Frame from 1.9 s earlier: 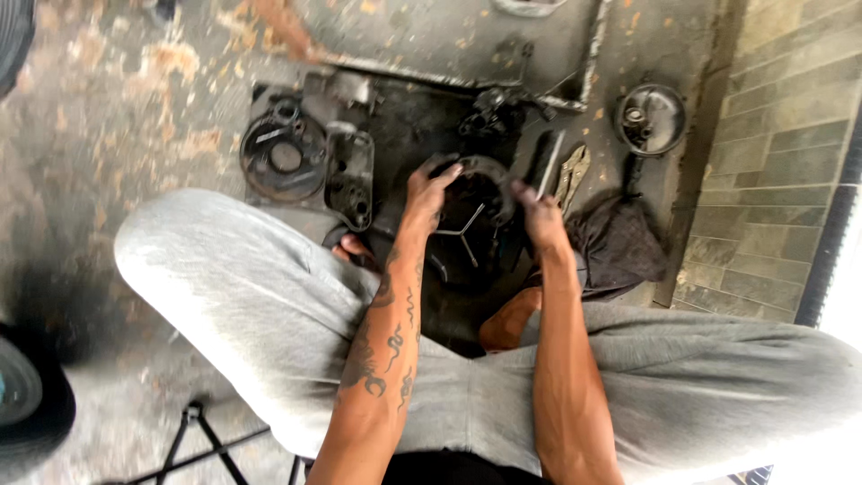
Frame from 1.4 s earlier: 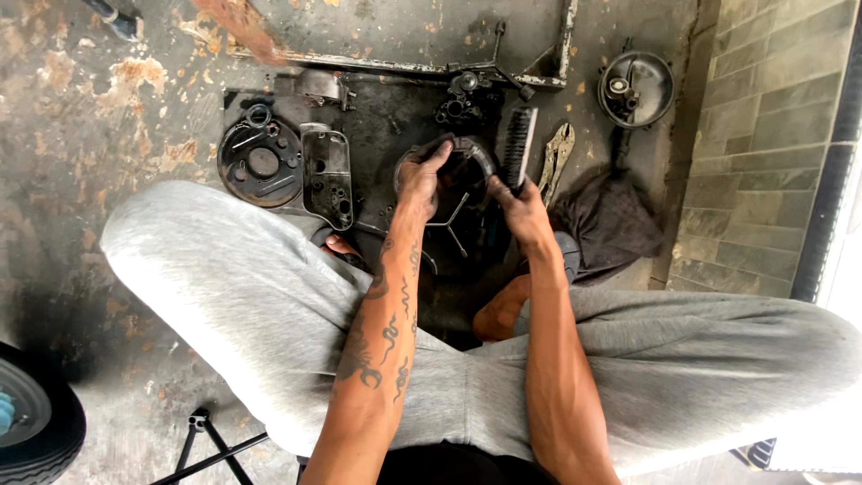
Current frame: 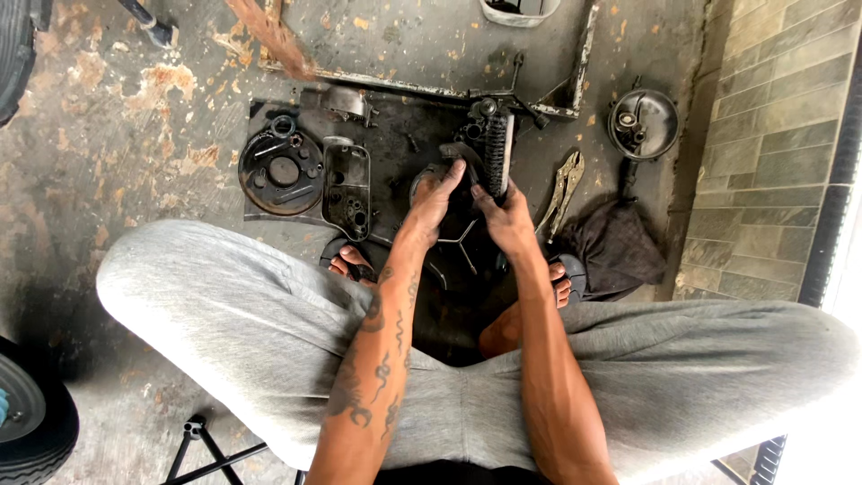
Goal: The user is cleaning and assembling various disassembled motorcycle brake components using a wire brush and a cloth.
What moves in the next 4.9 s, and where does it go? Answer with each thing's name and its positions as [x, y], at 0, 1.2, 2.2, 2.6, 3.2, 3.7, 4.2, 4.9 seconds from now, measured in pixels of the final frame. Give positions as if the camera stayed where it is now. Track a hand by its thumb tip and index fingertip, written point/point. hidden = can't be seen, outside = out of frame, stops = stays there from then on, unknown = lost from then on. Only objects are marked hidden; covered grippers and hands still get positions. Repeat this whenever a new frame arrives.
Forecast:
curved metal brake shoe: [463, 155] [429, 167] [452, 177] [430, 164] [439, 171] [441, 164] [449, 171] [427, 167]
wire brush: [498, 162] [464, 152] [498, 112] [471, 148] [495, 117] [481, 122] [520, 127] [474, 134]
left hand: [467, 156]/[464, 159] [413, 141]/[407, 150] [435, 146]/[423, 159] [415, 139]/[413, 151] [421, 142]/[411, 153] [429, 136]/[420, 148] [433, 136]/[427, 154] [402, 119]/[418, 146]
right hand: [463, 184]/[467, 180] [461, 200]/[473, 159] [500, 146]/[502, 115] [468, 195]/[481, 153] [495, 154]/[501, 120] [476, 165]/[490, 122] [517, 159]/[528, 126] [469, 184]/[482, 138]

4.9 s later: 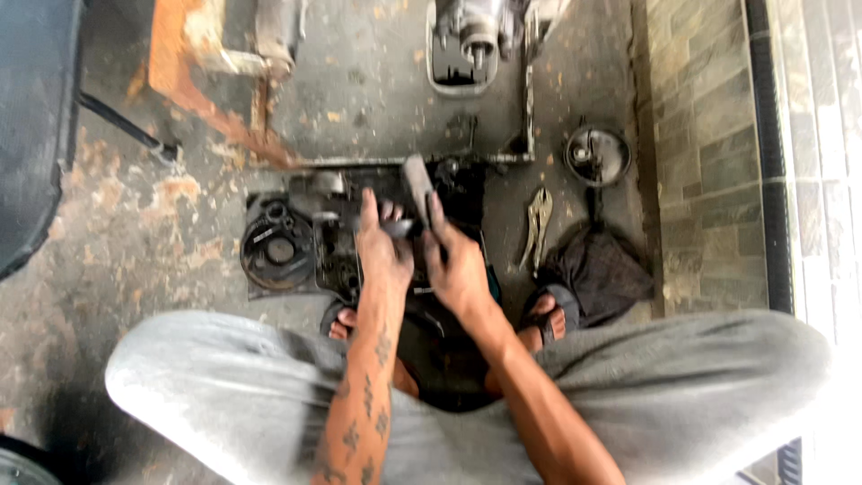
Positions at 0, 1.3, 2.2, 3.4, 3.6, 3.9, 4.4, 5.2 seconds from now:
curved metal brake shoe: [393, 228] [409, 199] [411, 202] [423, 195] [413, 185] [423, 219] [403, 211] [460, 250]
wire brush: [422, 194] [447, 196] [478, 169] [485, 206] [491, 198] [450, 184] [507, 194] [480, 237]
left hand: [365, 191]/[382, 211] [391, 195]/[404, 203] [400, 194]/[394, 197] [455, 218]/[449, 182] [419, 199]/[430, 194] [395, 206]/[406, 239] [327, 199]/[382, 206] [412, 215]/[469, 231]
right hand: [426, 236]/[429, 196] [449, 225]/[449, 208] [480, 206]/[485, 174] [450, 223]/[457, 233] [471, 218]/[470, 216] [454, 226]/[464, 184] [485, 206]/[468, 207] [472, 231]/[468, 238]

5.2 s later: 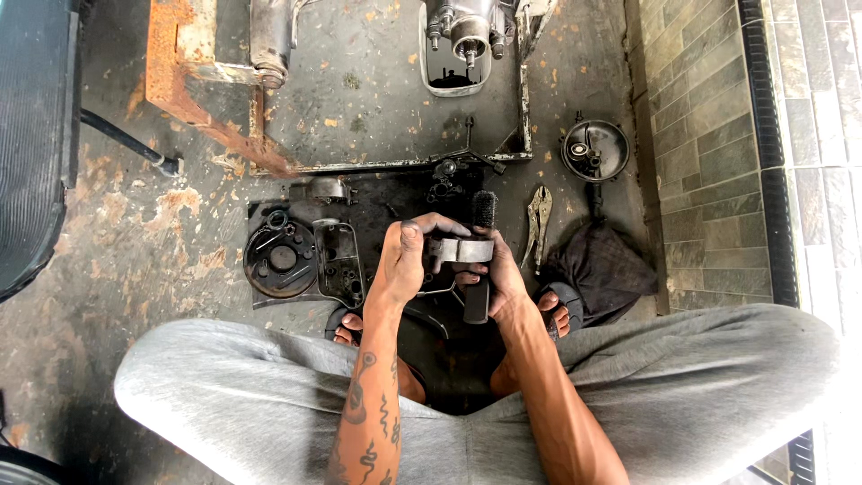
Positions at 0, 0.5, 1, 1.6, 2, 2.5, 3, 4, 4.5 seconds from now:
curved metal brake shoe: [461, 251] [449, 224] [413, 210] [415, 220] [405, 211] [401, 215] [398, 225] [438, 216] [445, 218]
wire brush: [481, 236] [542, 201] [469, 193] [478, 171] [453, 198] [443, 201] [444, 183] [503, 203] [510, 202]
left hand: [410, 218]/[469, 231] [461, 219]/[449, 214] [407, 190]/[412, 204] [421, 195]/[420, 219] [410, 178]/[393, 216] [395, 193]/[407, 208] [409, 198]/[389, 231] [432, 189]/[447, 202] [413, 201]/[442, 201]
right hand: [473, 230]/[470, 237] [500, 203]/[501, 220] [474, 228]/[488, 192] [473, 211]/[484, 166] [449, 241]/[454, 199] [439, 244]/[447, 202] [442, 222]/[446, 182] [482, 211]/[473, 230] [483, 216]/[467, 222]

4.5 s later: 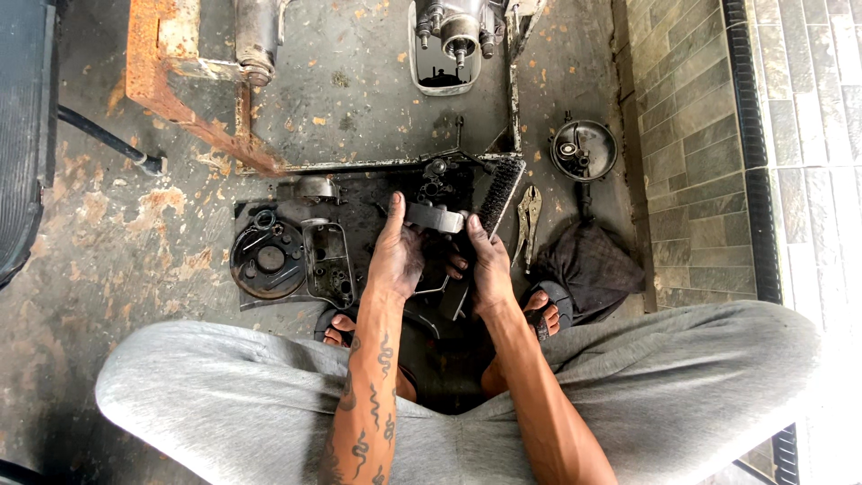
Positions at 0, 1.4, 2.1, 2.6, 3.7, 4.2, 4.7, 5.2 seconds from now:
curved metal brake shoe: [434, 218] [412, 209] [426, 205] [382, 205] [392, 202] [428, 217] [454, 225] [454, 234]
wire brush: [498, 202] [491, 178] [481, 217] [435, 202] [448, 184] [471, 227] [507, 220] [499, 214]
left hand: [401, 202]/[431, 201] [418, 186]/[393, 198] [420, 221]/[417, 211] [404, 207]/[394, 203] [414, 206]/[408, 205] [424, 208]/[420, 203] [441, 225]/[405, 215] [447, 249]/[447, 226]
right hand: [472, 216]/[456, 222] [480, 204]/[477, 198] [470, 201]/[455, 227] [429, 238]/[445, 196] [457, 213]/[456, 178] [476, 209]/[459, 231] [495, 209]/[494, 227] [483, 212]/[486, 229]

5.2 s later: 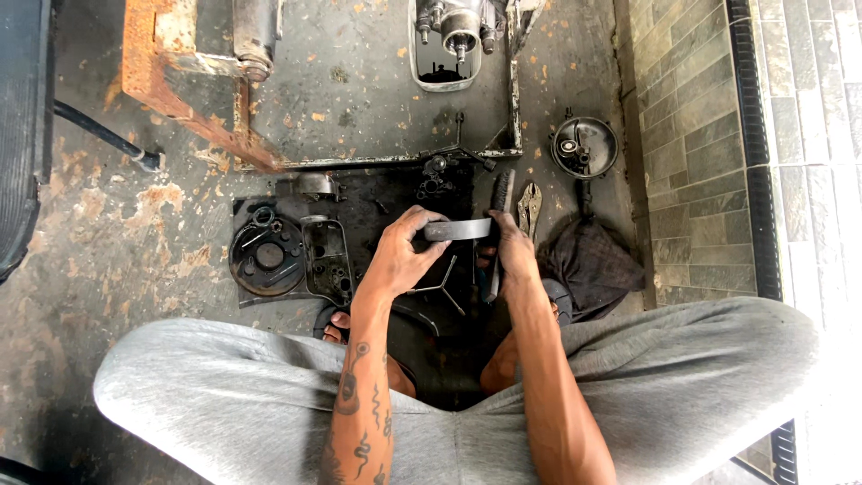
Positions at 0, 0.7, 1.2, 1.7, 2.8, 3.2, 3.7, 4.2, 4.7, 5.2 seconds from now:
curved metal brake shoe: [457, 230] [411, 215] [442, 213] [400, 209] [447, 221] [454, 212] [451, 218] [399, 210] [452, 215] [456, 217]
wire brush: [501, 210] [434, 193] [494, 209] [440, 194] [492, 204] [489, 222] [503, 199] [424, 176] [512, 184] [514, 181]
left hand: [450, 245]/[449, 222] [429, 223]/[420, 210] [430, 226]/[429, 212] [397, 220]/[394, 206] [436, 221]/[430, 197] [425, 217]/[417, 177] [415, 204]/[431, 199] [402, 204]/[395, 201] [410, 212]/[413, 176] [417, 212]/[426, 187]
right hand: [485, 208]/[488, 225] [440, 225]/[441, 187] [490, 203]/[477, 227] [451, 215]/[466, 192] [483, 203]/[478, 213] [484, 212]/[465, 222] [485, 205]/[478, 211] [431, 213]/[430, 175] [491, 196]/[487, 212] [479, 210]/[488, 209]

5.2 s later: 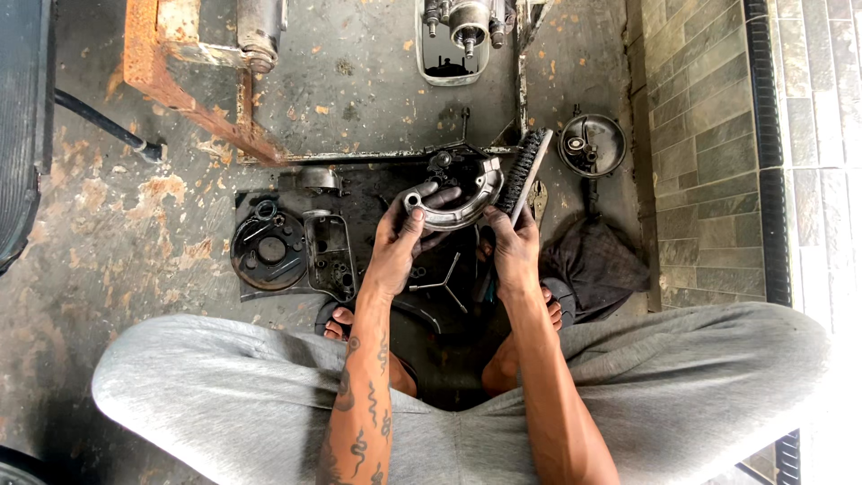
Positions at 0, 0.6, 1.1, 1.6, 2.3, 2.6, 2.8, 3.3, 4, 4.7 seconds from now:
curved metal brake shoe: [462, 213] [423, 202] [426, 207] [425, 204] [415, 196] [417, 208] stops
wire brush: [523, 178] [522, 201] [502, 235] [500, 234] stops
small dark gray rag: hidden hidden hidden [491, 220] [456, 181] [441, 195] [438, 215] [437, 231] [470, 204] [449, 217]
left hand: [423, 208]/[432, 182] [393, 198]/[389, 183] [391, 202]/[392, 189] [396, 203]/[396, 183] [387, 189]/[390, 185] [377, 187]/[391, 190] [395, 192]/[399, 196] [408, 185]/[410, 192] [379, 185]/[391, 185] [398, 189]/[408, 190]
right hand: [486, 206]/[495, 205] [502, 219]/[503, 225] [500, 251]/[509, 254] [480, 219]/[498, 212] [456, 205]/[460, 180] [438, 234]/[439, 204] [426, 237]/[427, 226] [433, 241]/[418, 227] [473, 194]/[468, 187] [442, 233]/[438, 221]

